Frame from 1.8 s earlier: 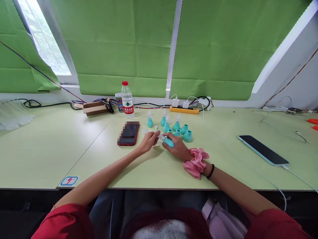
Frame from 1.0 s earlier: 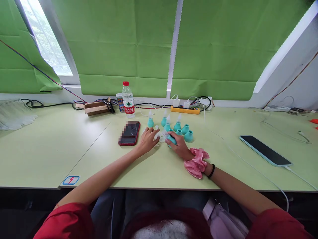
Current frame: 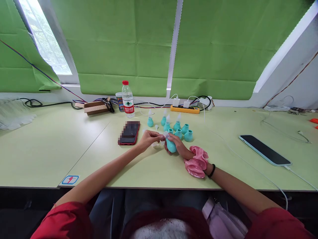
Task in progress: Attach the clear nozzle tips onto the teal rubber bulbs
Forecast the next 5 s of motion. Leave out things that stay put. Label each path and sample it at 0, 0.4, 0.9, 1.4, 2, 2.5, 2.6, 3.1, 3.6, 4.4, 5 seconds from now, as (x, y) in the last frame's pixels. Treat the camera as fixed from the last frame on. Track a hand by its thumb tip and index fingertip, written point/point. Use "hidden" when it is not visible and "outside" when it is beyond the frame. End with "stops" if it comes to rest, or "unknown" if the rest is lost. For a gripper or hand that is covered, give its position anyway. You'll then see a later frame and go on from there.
teal rubber bulb: (171, 145) (171, 145) (170, 145) (172, 144) (172, 144) (172, 144) (172, 144) (174, 142) (171, 144) (165, 147) (165, 149)
clear nozzle tip: (166, 135) (166, 135) (166, 135) (165, 136) (165, 136) (166, 136) (166, 135) (167, 135) (165, 138) (160, 142) (158, 140)
left hand: (164, 137)/(164, 140) (164, 137)/(165, 138) (164, 137)/(164, 139) (162, 138)/(162, 140) (164, 136)/(163, 138) (165, 136)/(165, 140) (164, 136)/(164, 140) (160, 135)/(159, 138) (158, 140)/(158, 140) (165, 137)/(155, 144) (164, 133)/(156, 143)

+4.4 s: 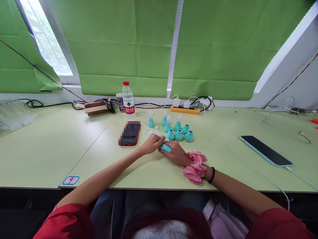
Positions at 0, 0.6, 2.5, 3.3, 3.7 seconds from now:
teal rubber bulb: (166, 148) (166, 150) hidden hidden (195, 131)
teal rubber bulb: (177, 126) (177, 126) (177, 126) (177, 126) (171, 149)
clear nozzle tip: (161, 143) (159, 141) (168, 143) (168, 143) hidden
clear nozzle tip: (179, 118) (179, 118) (179, 118) (178, 117) (173, 136)
left hand: (166, 137)/(156, 145) (164, 133)/(157, 143) (165, 141)/(165, 132) (165, 145)/(163, 134) (166, 143)/(168, 139)

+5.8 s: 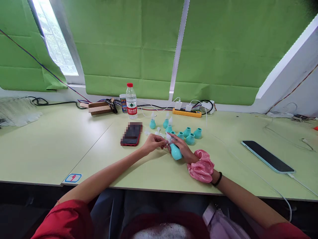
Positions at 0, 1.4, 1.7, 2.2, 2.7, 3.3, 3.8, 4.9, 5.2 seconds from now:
teal rubber bulb: (176, 152) (175, 152) (175, 153) (174, 152) (175, 152) (174, 153) (176, 144) (174, 145) (173, 148)
left hand: (169, 142)/(168, 146) (169, 142)/(169, 143) (169, 143)/(169, 144) (167, 143)/(168, 144) (169, 142)/(170, 140) (168, 143)/(168, 145) (167, 141)/(166, 143) (160, 137)/(161, 139) (160, 135)/(165, 140)
right hand: (191, 148)/(182, 153) (172, 140)/(169, 131) (172, 141)/(169, 132) (172, 141)/(169, 133) (173, 140)/(170, 132) (172, 141)/(169, 133) (170, 141)/(172, 134) (168, 143)/(167, 138) (166, 146)/(165, 139)

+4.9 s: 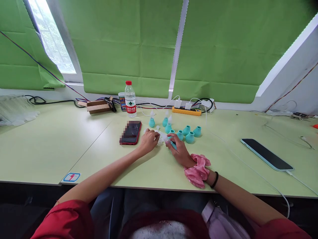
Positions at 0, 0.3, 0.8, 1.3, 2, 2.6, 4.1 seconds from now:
clear nozzle tip: (166, 138) (164, 140) (164, 140) (167, 142) (166, 142) (162, 143) (160, 152)
left hand: (159, 136)/(160, 137) (159, 134)/(163, 138) (164, 132)/(160, 145) (162, 132)/(161, 135) (168, 140)/(163, 146) (170, 141)/(160, 148) (165, 140)/(161, 138)
right hand: (167, 142)/(166, 137) (165, 145)/(164, 138) (166, 146)/(165, 140) (166, 145)/(166, 141) (166, 146)/(163, 142) (163, 149)/(165, 148) (168, 144)/(169, 144)

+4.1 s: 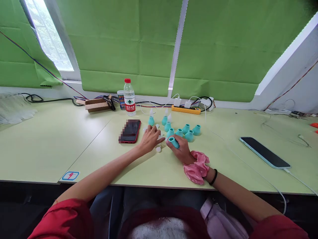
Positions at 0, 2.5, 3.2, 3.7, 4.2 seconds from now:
teal rubber bulb: (174, 143) (173, 124) stops
teal rubber bulb: (167, 126) hidden (169, 145) stops
clear nozzle tip: (169, 118) hidden (165, 138) stops
left hand: (164, 138)/(160, 136) (165, 142)/(161, 131) (161, 139)/(159, 128) (164, 134)/(162, 141) (161, 129)/(161, 138)

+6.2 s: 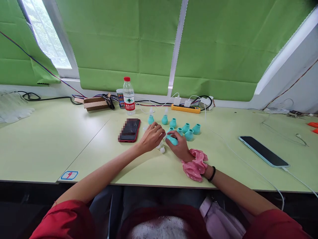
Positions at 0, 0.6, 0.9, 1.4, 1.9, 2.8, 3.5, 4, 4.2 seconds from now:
left hand: (165, 134)/(164, 134) (161, 135)/(161, 137) (162, 135)/(162, 137) (161, 136)/(160, 140) (161, 137)/(161, 141) (165, 136)/(166, 134) (164, 135)/(165, 136) (162, 137)/(161, 139) (163, 137)/(161, 139)

